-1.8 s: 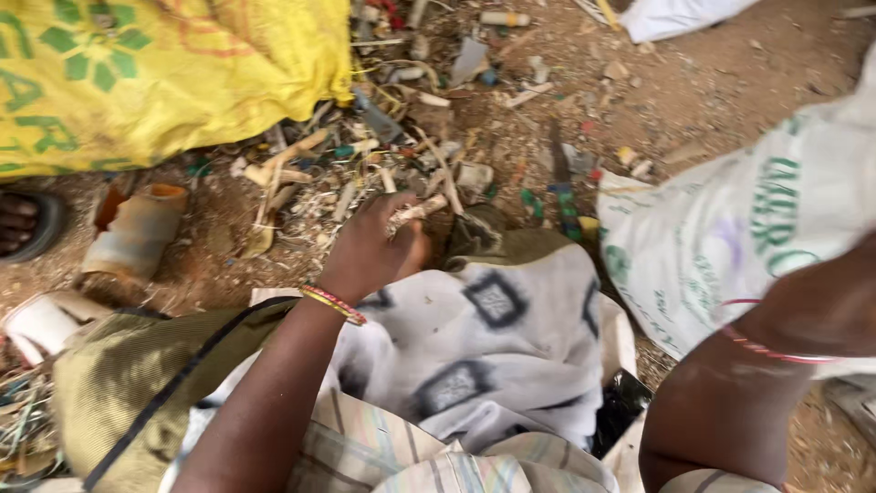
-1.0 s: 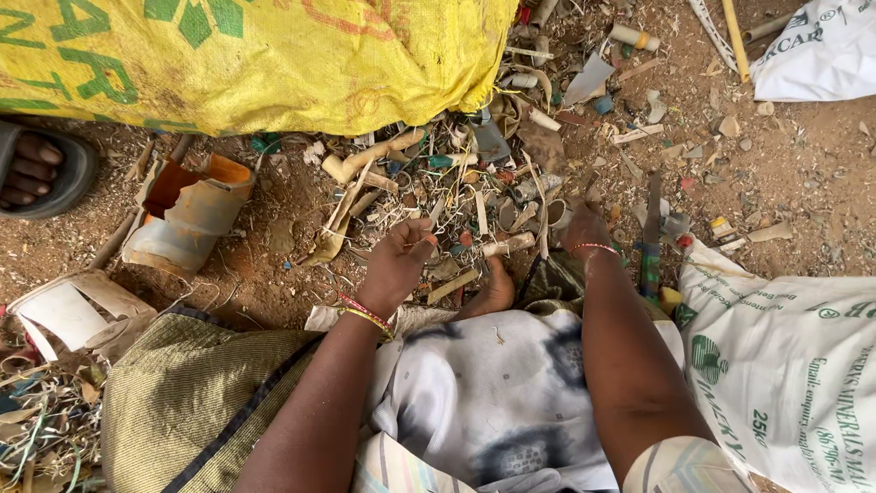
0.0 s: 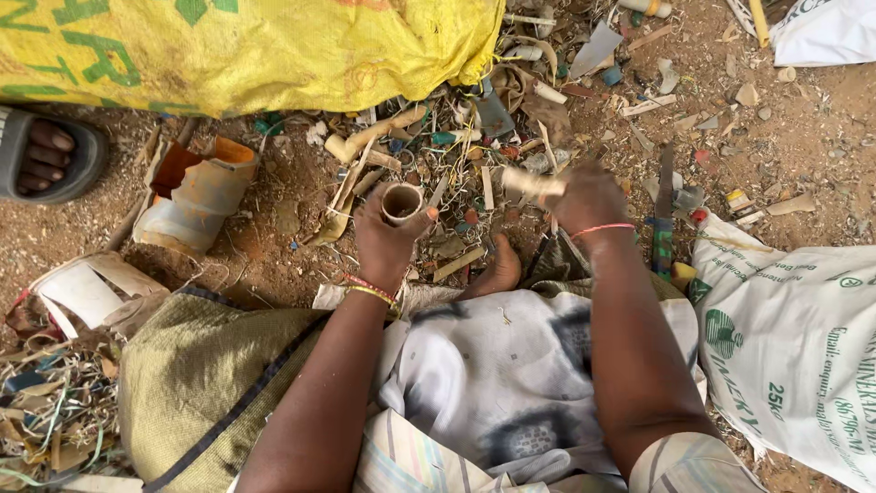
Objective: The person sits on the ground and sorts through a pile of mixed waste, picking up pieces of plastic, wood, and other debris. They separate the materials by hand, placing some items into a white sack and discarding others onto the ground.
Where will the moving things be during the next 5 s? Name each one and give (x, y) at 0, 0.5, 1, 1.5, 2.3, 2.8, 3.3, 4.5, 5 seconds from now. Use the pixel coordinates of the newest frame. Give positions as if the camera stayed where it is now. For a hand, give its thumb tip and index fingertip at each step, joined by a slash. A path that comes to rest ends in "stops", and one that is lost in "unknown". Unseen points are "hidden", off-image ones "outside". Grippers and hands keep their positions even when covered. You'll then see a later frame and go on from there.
short wide beige pipe coupling: (401, 203) (400, 203) (418, 204) (409, 203) (433, 231) (426, 250) (434, 254) (425, 222) (431, 227)
short cream pipe with end fitting: (531, 183) (456, 169) (456, 158) (372, 186) (404, 197) hidden hidden (373, 188) (380, 183)
flat straight tan strip: (458, 263) (458, 263) (458, 263) (470, 235) (493, 184) (445, 213) (462, 240) (430, 193) (440, 199)
long tan pipe shard: (385, 127) (385, 127) (385, 127) (385, 127) (385, 127) (385, 127) (385, 127) (380, 133) (553, 121)
green and white plastic piece: (452, 137) (452, 137) (452, 137) (452, 137) (452, 137) (452, 137) (452, 137) (411, 136) (588, 119)
left hand: (432, 214)/(401, 188) (423, 215)/(384, 191) (407, 200)/(409, 192) (389, 194)/(394, 186) (419, 222)/(427, 194) (424, 212)/(434, 211) (434, 213)/(439, 218) (410, 179)/(415, 178) (418, 186)/(423, 184)
right hand: (545, 201)/(562, 184) (466, 197)/(479, 170) (475, 193)/(466, 177) (467, 268)/(454, 238) (481, 185)/(487, 169) (457, 222)/(446, 210) (451, 221)/(448, 214) (413, 154)/(401, 120) (549, 135)/(555, 110)

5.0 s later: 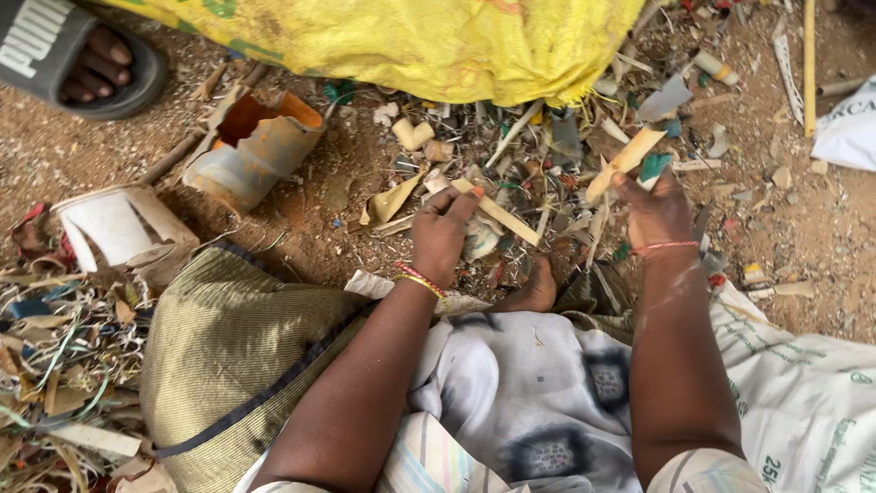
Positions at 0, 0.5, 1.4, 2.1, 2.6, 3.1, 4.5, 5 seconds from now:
short wide beige pipe coupling: (480, 238) (476, 248) (482, 245) (495, 303) outside hidden hidden hidden
short cream pipe with end fitting: (437, 182) (439, 192) (445, 189) (733, 373) outside hidden hidden hidden
long tan pipe shard: (624, 164) (750, 180) (557, 163) (586, 273) outside hidden hidden hidden
green and white plastic piece: (653, 170) (768, 171) (571, 168) (603, 290) hidden hidden hidden hidden
dark grey plastic piece: (565, 136) (565, 136) (537, 180) (585, 269) outside outside hidden hidden
thin greyish white strip: hidden hidden hidden hidden hidden hidden (482, 212) (530, 201)
left hand: (476, 195)/(480, 194) (475, 208)/(479, 206) (485, 203)/(487, 203) (517, 260)/(516, 260) outside unknown
right hand: (612, 175)/(622, 153) (718, 185)/(730, 176) (537, 179)/(556, 174) (539, 288)/(546, 244) outside outside (528, 229)/(525, 205) (543, 228)/(521, 196)

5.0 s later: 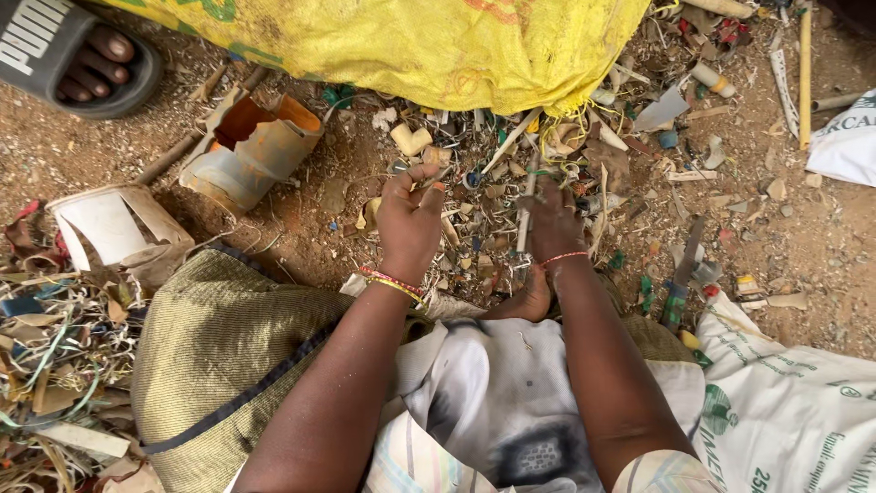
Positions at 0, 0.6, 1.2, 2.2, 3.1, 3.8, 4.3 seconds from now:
thin greyish white strip: (527, 208) (524, 211) hidden (492, 172) (549, 143) (383, 138) (455, 174)
cream broken plastic strips: hidden hidden hidden (386, 231) (386, 231) (460, 218) (520, 207)
left hand: (438, 188)/(433, 173) (442, 185)/(437, 173) (461, 197)/(450, 181) (469, 215)/(463, 194) (451, 208)/(457, 178) (407, 155)/(414, 148) (484, 199)/(471, 199)
right hand: (540, 236)/(519, 203) (529, 248)/(527, 217) (524, 228)/(512, 214) (512, 230)/(516, 223) (530, 179)/(538, 171) (434, 233)/(424, 221) (515, 222)/(513, 207)

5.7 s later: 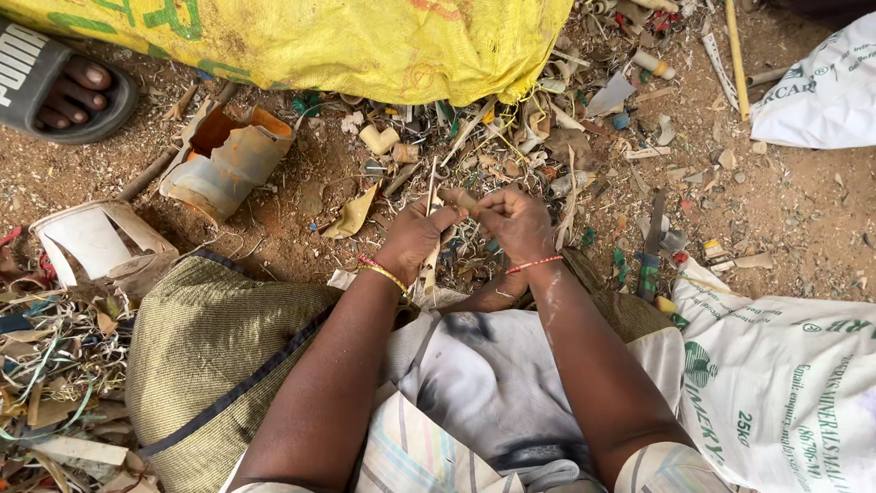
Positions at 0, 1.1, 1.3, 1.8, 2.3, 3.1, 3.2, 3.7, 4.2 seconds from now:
cream pipe elbow: (379, 140) (379, 140) (379, 140) (379, 140) (379, 140) (379, 140) (379, 140) (379, 140) (417, 143)
thin greyish white strip: (433, 186) (427, 191) (430, 193) (319, 149) (336, 141) (431, 188) (406, 172) (374, 178) (371, 172)
cream broken plastic strips: (430, 266) (427, 271) (426, 272) (389, 228) (394, 223) (441, 278) (439, 263) (441, 246) (438, 244)
small beige pipe stub: hidden hidden hidden hidden hidden (456, 194) (434, 172) (401, 168) (399, 165)
left hand: (462, 211)/(464, 200) (450, 214)/(447, 228) (454, 216)/(452, 227) (370, 150)/(376, 155) (383, 147)/(390, 146) (470, 203)/(461, 203) (446, 184)/(444, 185) (417, 173)/(412, 173) (416, 170)/(412, 170)
right hand: (475, 212)/(477, 210) (481, 217)/(479, 212) (466, 219)/(464, 211) (450, 190)/(441, 183) (458, 198)/(453, 180) (468, 199)/(460, 174) (458, 172)/(452, 151) (410, 155)/(399, 122) (413, 155)/(406, 110)

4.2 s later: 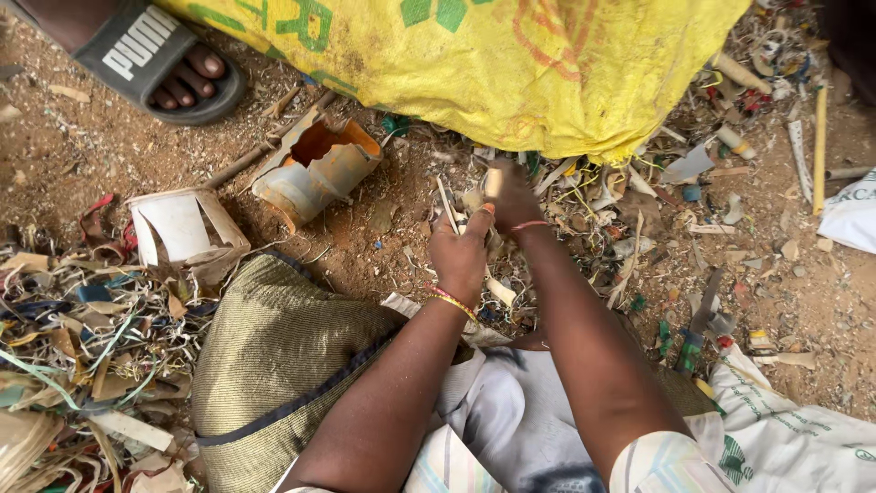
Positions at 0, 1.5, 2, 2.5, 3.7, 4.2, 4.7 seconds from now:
left hand: (488, 210)/(483, 209) outside outside outside unknown
right hand: (481, 190)/(485, 145) outside unknown

